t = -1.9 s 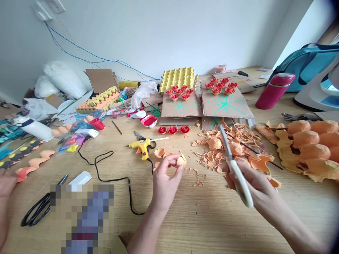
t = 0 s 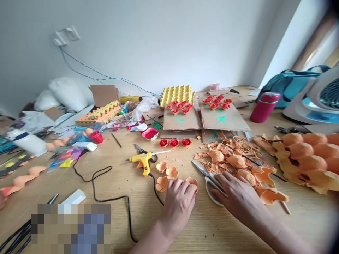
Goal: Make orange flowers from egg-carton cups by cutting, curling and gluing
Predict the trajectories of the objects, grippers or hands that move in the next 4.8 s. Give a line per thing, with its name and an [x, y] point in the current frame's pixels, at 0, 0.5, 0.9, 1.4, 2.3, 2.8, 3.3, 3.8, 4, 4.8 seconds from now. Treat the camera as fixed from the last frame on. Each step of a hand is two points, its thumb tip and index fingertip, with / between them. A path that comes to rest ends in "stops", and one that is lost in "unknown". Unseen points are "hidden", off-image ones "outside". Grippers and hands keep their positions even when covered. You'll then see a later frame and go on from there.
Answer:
thin wooden stick: [285, 207] [285, 207] [285, 207] [282, 196] [252, 208] [230, 217] [215, 203] [216, 203] [218, 202] [241, 214]
left hand: [193, 193]/[197, 195] [191, 191]/[196, 192] [190, 189]/[195, 191] [189, 189]/[195, 190] [189, 188]/[194, 190] [190, 190]/[194, 187] [179, 184]/[187, 189] [179, 183]/[183, 190] [178, 181]/[180, 191] [203, 212]/[205, 217]
right hand: [215, 187]/[218, 188] [272, 158]/[270, 159] [284, 181]/[289, 189] [287, 202]/[298, 212] unknown

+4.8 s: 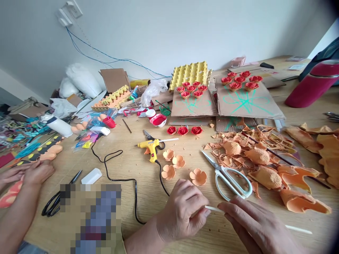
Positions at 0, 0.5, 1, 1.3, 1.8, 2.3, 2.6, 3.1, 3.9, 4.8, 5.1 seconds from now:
orange egg-carton flower cup: [179, 162] [179, 162] [182, 162] [190, 170] [222, 210] [217, 199] [214, 197] [220, 206] [211, 195] [219, 195] [217, 192]
thin wooden stick: [254, 219] [266, 210] [258, 208] [260, 208] [263, 209] [269, 207] [265, 214] [267, 219] [287, 214] [297, 202] [277, 204]
left hand: [208, 208]/[209, 212] [172, 165]/[174, 162] [180, 167]/[181, 170] [186, 177]/[189, 180] [212, 221]/[217, 222] [206, 207]/[215, 210] [208, 204]/[211, 207] [213, 214]/[223, 215] [217, 209]/[216, 186] [224, 207]/[224, 186] [225, 207]/[219, 183]
right hand: [234, 218]/[220, 214] [236, 204]/[227, 201] [231, 202]/[226, 206] [233, 202]/[226, 203] [236, 204]/[228, 202] [246, 197]/[239, 196] [239, 199]/[236, 208] [229, 202]/[226, 206] [241, 191]/[235, 194] [243, 183]/[239, 186] [236, 187]/[233, 193]

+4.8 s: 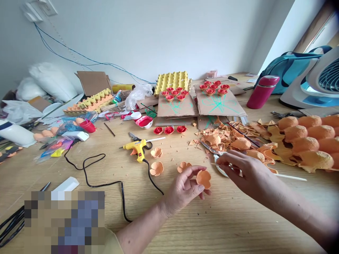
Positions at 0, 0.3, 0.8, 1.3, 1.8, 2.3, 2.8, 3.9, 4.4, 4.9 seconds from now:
white-handled scissors: [220, 157] [220, 157] [220, 157] [220, 157] [220, 157] [220, 157] [220, 157] [230, 159] [211, 182] [209, 183]
orange egg-carton flower cup: [203, 179] [202, 177] [205, 182] [203, 183] [200, 181] [205, 186] [203, 180] [198, 175] [192, 169] [195, 171]
thin wooden stick: [257, 171] [245, 176] [240, 178] [241, 180] [239, 177] [240, 184] hidden [238, 203] stops
left hand: [208, 187]/[207, 171] [209, 187]/[203, 169] [210, 189]/[205, 178] [204, 185]/[205, 176] [195, 174]/[201, 174] [201, 178]/[205, 184] [199, 178]/[196, 181] [196, 176]/[193, 178] [191, 172]/[190, 175] [194, 176]/[192, 178]
right hand: [221, 166]/[218, 170] [216, 170]/[214, 176] [212, 178]/[201, 176] [213, 180]/[203, 182] [215, 174]/[208, 173] [209, 189]/[213, 199] [213, 173]/[209, 174] [226, 162]/[220, 171] [214, 188]/[214, 184] [213, 186]/[212, 183]

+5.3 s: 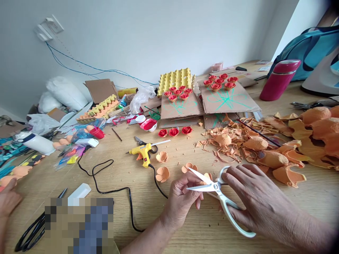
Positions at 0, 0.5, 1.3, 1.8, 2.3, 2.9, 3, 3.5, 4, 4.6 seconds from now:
white-handled scissors: [220, 191] [222, 194] [224, 196] [224, 197] [225, 198] [226, 190] [228, 173] [233, 173] [235, 171] [237, 168]
orange egg-carton flower cup: [207, 179] [209, 181] [208, 182] [209, 184] [205, 185] [202, 188] [203, 186] [203, 182] [207, 188] [209, 194]
left hand: [204, 188]/[205, 190] [204, 191]/[204, 191] [205, 192]/[205, 194] [208, 191]/[209, 195] [206, 191]/[206, 195] [204, 191]/[202, 193] [202, 187]/[200, 190] [202, 192]/[205, 194] [205, 197]/[209, 198] [215, 204]/[211, 192]
right hand: [224, 198]/[223, 189] [226, 203]/[222, 194] [226, 203]/[227, 200] [227, 207]/[230, 205] [228, 205]/[230, 202] [227, 194]/[237, 200] [228, 181]/[238, 185] [235, 179]/[238, 173] unknown

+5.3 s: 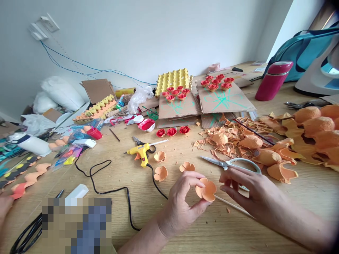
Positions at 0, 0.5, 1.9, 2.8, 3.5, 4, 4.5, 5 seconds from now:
orange egg-carton flower cup: [206, 190] [205, 187] [201, 185] [202, 184] [202, 181] [206, 188] [209, 192] [207, 193]
thin wooden stick: [249, 214] hidden [247, 188] [250, 192] [251, 190] [250, 192] [253, 191] [250, 195]
left hand: [210, 200]/[205, 189] [206, 196]/[203, 188] [206, 193]/[200, 180] [193, 179]/[202, 182] [202, 188]/[203, 192] [201, 195]/[212, 197] [209, 203]/[212, 179] [208, 203]/[213, 183]
right hand: [222, 187]/[226, 191] [231, 188]/[230, 197] [222, 181]/[222, 188] [224, 182]/[223, 189] [225, 179]/[225, 188] [219, 185]/[214, 184] [221, 186]/[211, 185] [220, 189]/[210, 189]

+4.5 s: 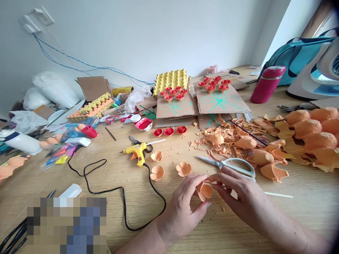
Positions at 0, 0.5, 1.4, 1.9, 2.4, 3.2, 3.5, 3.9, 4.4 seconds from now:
thin wooden stick: [247, 190] [244, 194] [249, 192] [250, 190] [252, 187] [253, 184] [250, 182] [256, 185] [254, 184]
left hand: [204, 202]/[208, 178] [203, 202]/[209, 182] [199, 185]/[205, 180] [205, 188]/[208, 181] [205, 183]/[208, 178] [207, 185]/[207, 186] [209, 181]/[206, 185] [211, 182]/[208, 187] [209, 184]/[208, 189]
right hand: [216, 185]/[207, 184] [215, 188]/[206, 188] [215, 186]/[205, 187] [214, 186]/[208, 191] [219, 183]/[212, 190] [217, 183]/[215, 193] [216, 182]/[213, 189] [217, 184]/[214, 191] [216, 183]/[214, 191]

